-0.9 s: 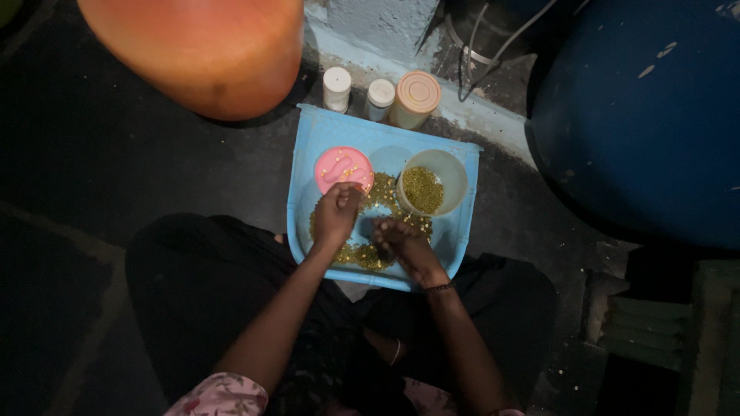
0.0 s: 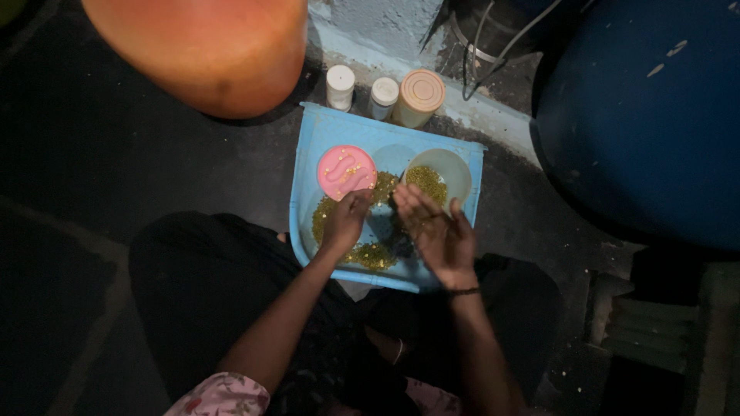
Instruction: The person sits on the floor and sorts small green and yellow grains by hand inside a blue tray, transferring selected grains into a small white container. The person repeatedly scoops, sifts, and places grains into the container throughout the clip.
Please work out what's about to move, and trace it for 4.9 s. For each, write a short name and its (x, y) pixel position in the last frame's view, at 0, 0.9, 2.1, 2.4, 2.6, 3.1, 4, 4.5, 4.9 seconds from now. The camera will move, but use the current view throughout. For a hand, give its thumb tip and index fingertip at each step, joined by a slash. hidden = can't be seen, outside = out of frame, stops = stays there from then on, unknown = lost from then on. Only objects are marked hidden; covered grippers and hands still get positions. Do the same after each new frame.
handful of green grains: (425, 217) hidden hidden (392, 235) (394, 233) (399, 232) (399, 236) (398, 241) (422, 212)
left hand: (367, 198)/(369, 194) (376, 209)/(380, 208) (376, 207)/(378, 207) (375, 207)/(389, 216) (370, 207)/(387, 220) (389, 228)/(384, 215) (387, 230)/(383, 214) (353, 183)/(335, 169) (360, 193)/(354, 184)
right hand: (456, 196)/(409, 186) (453, 201)/(436, 193) (378, 262)/(375, 252) (389, 233)/(378, 229) (395, 232)/(382, 216) (406, 219)/(389, 210) (396, 229)/(388, 216) (388, 233)/(379, 225) (446, 202)/(414, 185)

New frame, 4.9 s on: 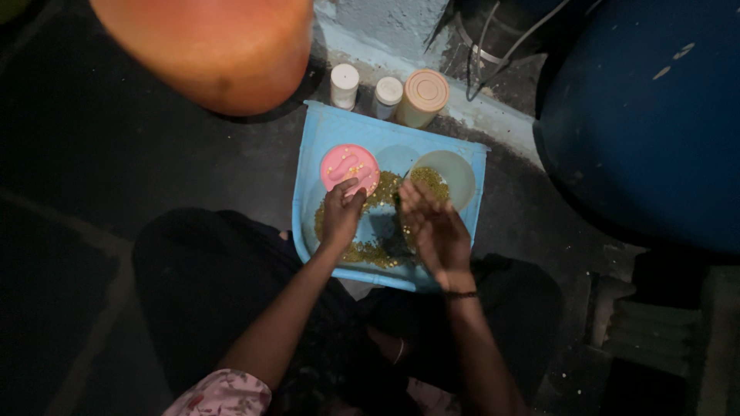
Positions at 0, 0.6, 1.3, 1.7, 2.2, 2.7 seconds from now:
handful of green grains: (425, 210) hidden hidden hidden (386, 236) (386, 228)
left hand: (363, 191)/(357, 182) (365, 194)/(359, 183) (363, 194)/(359, 185) (365, 196)/(363, 186) (384, 229)/(386, 233) (369, 209)/(385, 215)
right hand: (450, 201)/(417, 183) (455, 200)/(434, 187) (372, 267)/(366, 260) (387, 261)/(385, 247) (390, 241)/(386, 234) (397, 232)/(395, 214)

